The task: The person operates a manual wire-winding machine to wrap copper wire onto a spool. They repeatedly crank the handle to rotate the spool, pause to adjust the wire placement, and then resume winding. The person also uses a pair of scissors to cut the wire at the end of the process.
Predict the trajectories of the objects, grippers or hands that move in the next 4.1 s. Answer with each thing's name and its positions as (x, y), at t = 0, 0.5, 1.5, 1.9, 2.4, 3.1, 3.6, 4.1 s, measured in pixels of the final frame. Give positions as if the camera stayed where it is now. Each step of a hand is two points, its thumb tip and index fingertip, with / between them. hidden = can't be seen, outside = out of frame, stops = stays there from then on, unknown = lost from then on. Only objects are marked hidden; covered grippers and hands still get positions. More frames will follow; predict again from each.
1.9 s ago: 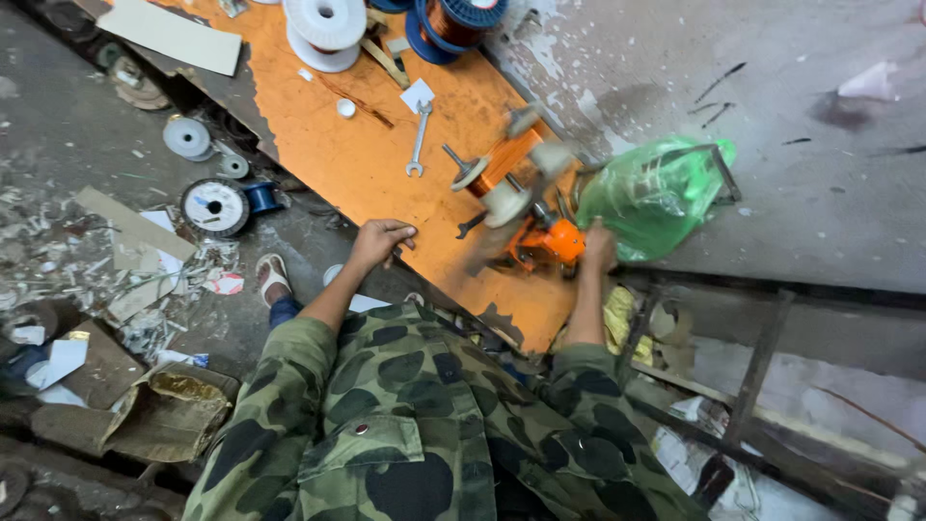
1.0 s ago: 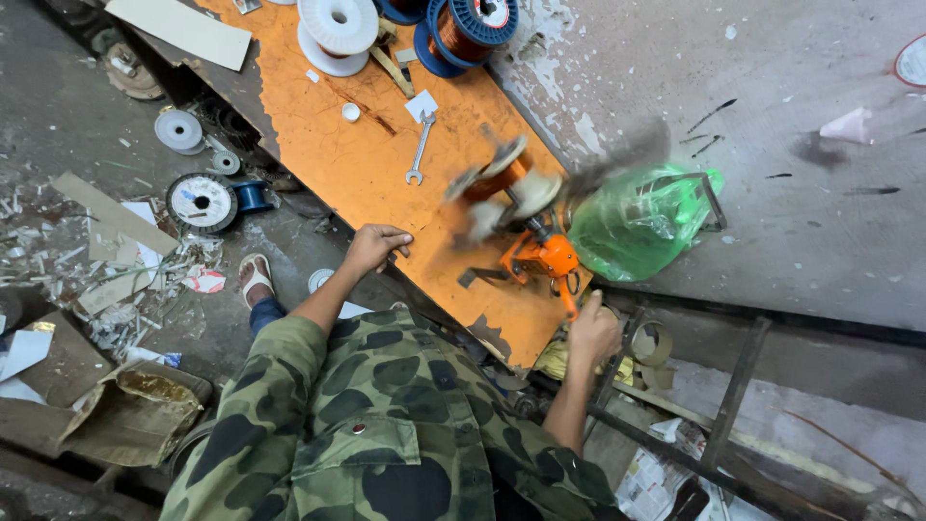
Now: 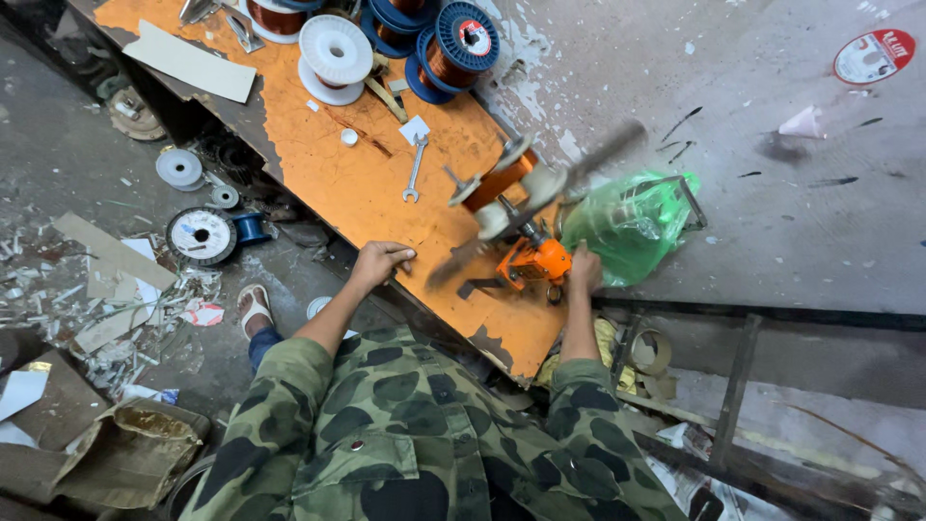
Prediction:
winding arm with white spools and copper coil: (501, 181) (493, 193) (494, 199) (506, 234) (550, 155) (495, 178) (510, 161) (510, 161)
left hand: (416, 248)/(420, 249) (436, 237)/(440, 238) (466, 236)/(441, 183) (472, 246)/(445, 216) (422, 198)/(418, 179) (421, 88)/(417, 87) (437, 151)/(440, 150) (474, 232)/(475, 219)
right hand: (583, 225)/(575, 248) (535, 255)/(547, 257) (581, 254)/(581, 249) (628, 367)/(632, 368) (559, 237)/(569, 232) (513, 203)/(506, 200) (486, 186)/(505, 156) (507, 254)/(536, 225)

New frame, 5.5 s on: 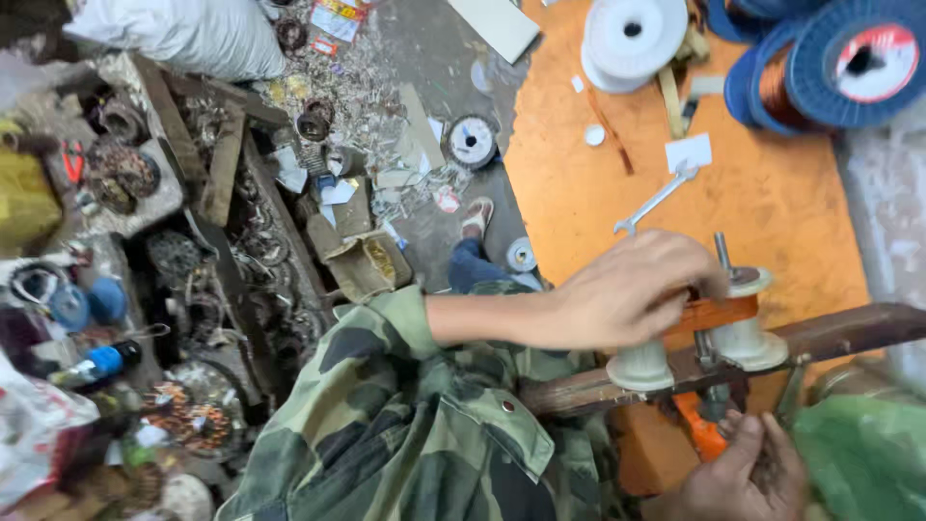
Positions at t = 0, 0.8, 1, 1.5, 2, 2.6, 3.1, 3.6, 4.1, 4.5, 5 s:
winding arm with white spools and copper coil: (705, 313) (648, 351) (648, 351) (648, 351) (720, 348) (732, 323) (715, 324) (712, 331) (720, 330) (720, 335) (713, 328)
left hand: (697, 326)/(733, 291) outside outside (669, 283)/(672, 182) (666, 336)/(694, 252) (673, 336)/(698, 281) (664, 352)/(692, 295) (655, 353)/(681, 300) (663, 350)/(689, 302) (683, 343)/(702, 303) (661, 352)/(693, 306)
right hand: (751, 421)/(758, 416) (794, 446)/(810, 443) (778, 448)/(795, 446) (745, 452)/(764, 449) (720, 477)/(735, 477) (731, 438)/(749, 440) (739, 387)/(746, 372) (732, 380)/(739, 359) (732, 379)/(740, 362) stops

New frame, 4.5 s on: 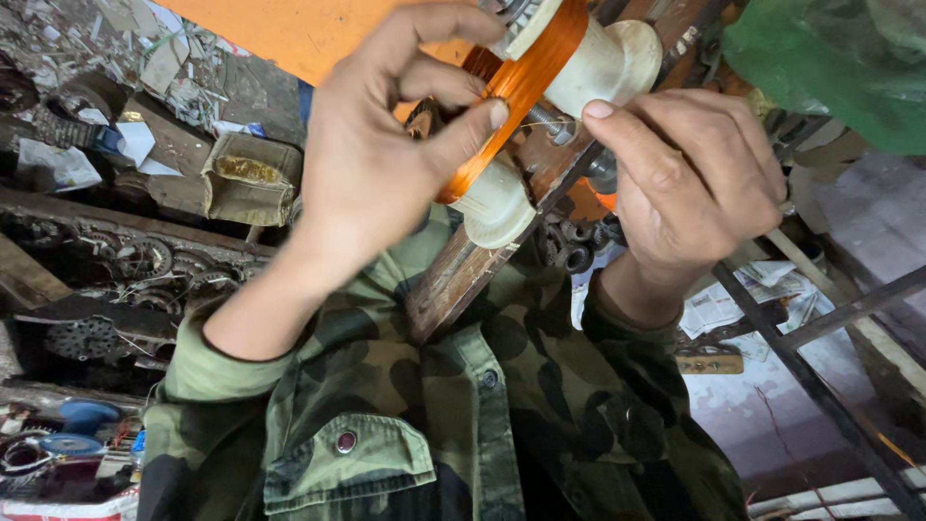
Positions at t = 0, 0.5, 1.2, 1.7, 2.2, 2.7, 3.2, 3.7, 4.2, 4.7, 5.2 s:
winding arm with white spools and copper coil: (521, 94) (511, 79) (516, 79) (525, 75) (509, 83) (515, 84) (519, 78) (513, 79) (514, 78) (505, 85) (498, 108)
left hand: (503, 112)/(489, 22) (491, 138)/(472, 49) (499, 120)/(479, 28) (499, 125)/(481, 47) (497, 139)/(454, 44) (493, 137)/(460, 52) (494, 126)/(455, 40) (498, 126)/(455, 69) (496, 139)/(449, 65) (493, 128)/(437, 51) (498, 125)/(460, 35)
right hand: (592, 99)/(598, 98) (592, 96)/(588, 98) (596, 98)/(592, 103) (595, 104)/(602, 104) (584, 105)/(574, 104) (579, 116)/(571, 100) (593, 119)/(580, 99) (583, 108)/(577, 98) (576, 117)/(567, 93) (555, 121)/(520, 95) (553, 130)/(535, 105)

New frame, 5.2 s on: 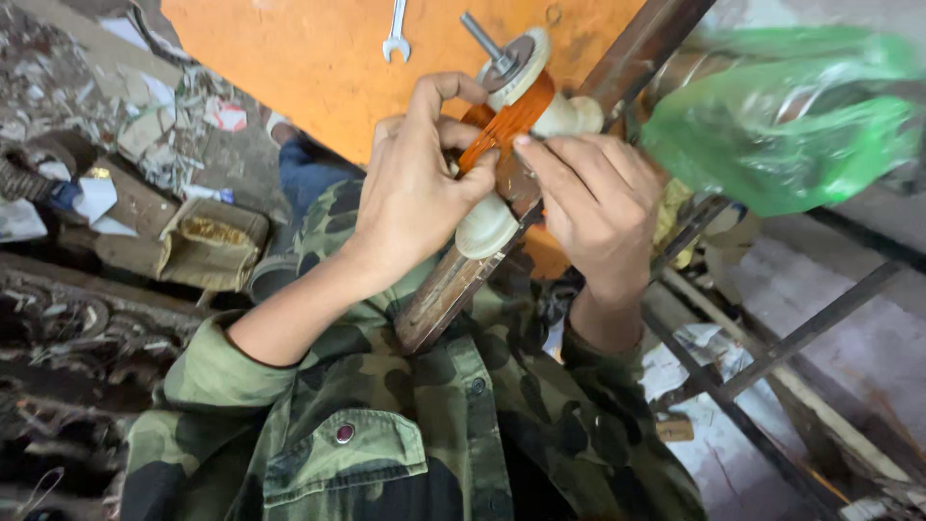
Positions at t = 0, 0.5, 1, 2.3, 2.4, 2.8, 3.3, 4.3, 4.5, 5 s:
winding arm with white spools and copper coil: (506, 123) (505, 123) (514, 111) (491, 133) (489, 136) (498, 148) (496, 128) (471, 149) (467, 149) (488, 121)
left hand: (491, 159)/(468, 92) (483, 154)/(472, 76) (494, 146)/(498, 119) (453, 177)/(482, 152) (452, 175)/(471, 150) (491, 138)/(511, 116) (466, 169)/(479, 151) (469, 125)/(488, 106) (472, 127)/(484, 106) (457, 157)/(479, 140)
right hand: (533, 161)/(523, 138) (528, 175)/(522, 159) (525, 154)/(534, 137) (519, 160)/(537, 126) (507, 152)/(522, 120) (484, 178)/(494, 165) (502, 139)/(516, 115) (490, 162)/(499, 144) (522, 144)/(526, 117) (504, 131)/(516, 101)

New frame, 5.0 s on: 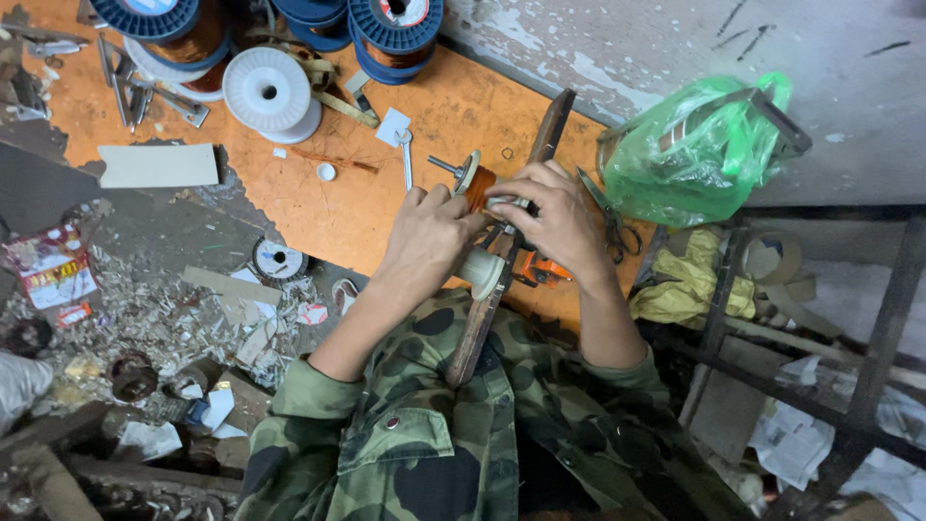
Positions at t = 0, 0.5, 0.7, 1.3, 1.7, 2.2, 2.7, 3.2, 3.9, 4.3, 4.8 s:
orange hand-crank winding machine: (544, 268) (544, 268) (544, 268) (544, 268) (544, 268) (544, 268) (544, 268) (573, 264) (564, 291) (564, 283) (559, 282)
winding arm with white spools and copper coil: (476, 203) (468, 209) (464, 216) (465, 210) (461, 222) (465, 220) (469, 223) (469, 223) (485, 225) (480, 222) (471, 220)
left hand: (468, 236)/(480, 222) (458, 222)/(470, 208) (465, 213)/(463, 198) (459, 215)/(457, 211) (416, 215)/(401, 172) (452, 226)/(433, 172) (409, 265)/(446, 278) (438, 327)/(447, 318) (422, 343)/(426, 335) (425, 336)/(429, 328) (426, 321)/(430, 315)
right hand: (494, 212)/(495, 193) (485, 227)/(489, 215) (492, 230)/(497, 217) (536, 239)/(538, 226) (502, 253)/(504, 236) (485, 247)/(463, 217) (616, 231)/(613, 211) (572, 290)/(583, 268) (543, 291)/(574, 281) (545, 297)/(573, 280) (548, 317)/(568, 312)

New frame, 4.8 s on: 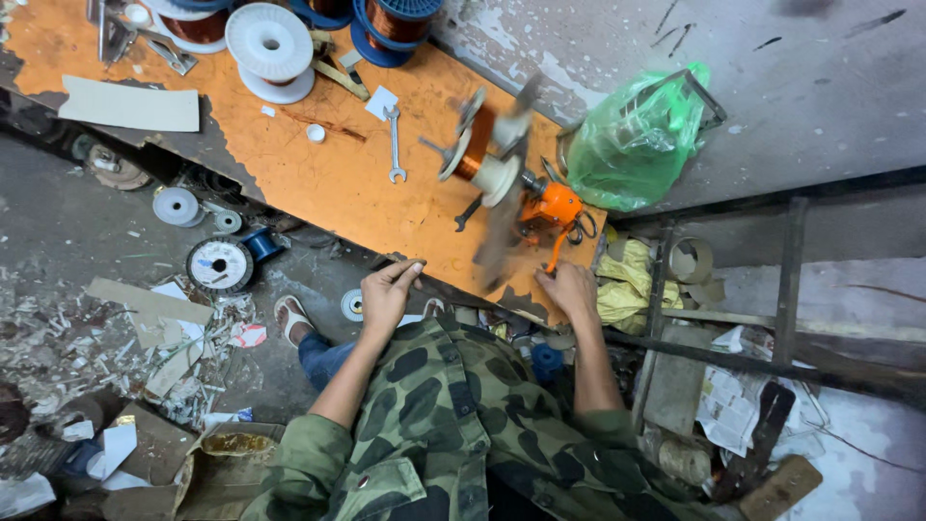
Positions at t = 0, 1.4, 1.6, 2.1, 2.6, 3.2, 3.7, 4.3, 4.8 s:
orange hand-crank winding machine: (556, 204) (563, 189) (560, 192) (559, 199) (560, 205) (558, 196) (561, 185) (561, 194) (557, 200)
left hand: (418, 266)/(420, 264) (417, 236)/(422, 239) stops
right hand: (531, 269)/(547, 268) (632, 169)/(625, 196) (620, 156)/(615, 184) (566, 160)/(574, 174) (556, 222)/(555, 243) (598, 247)/(589, 270) (644, 185)/(629, 209) (585, 155)/(589, 177) (557, 224)/(550, 248)

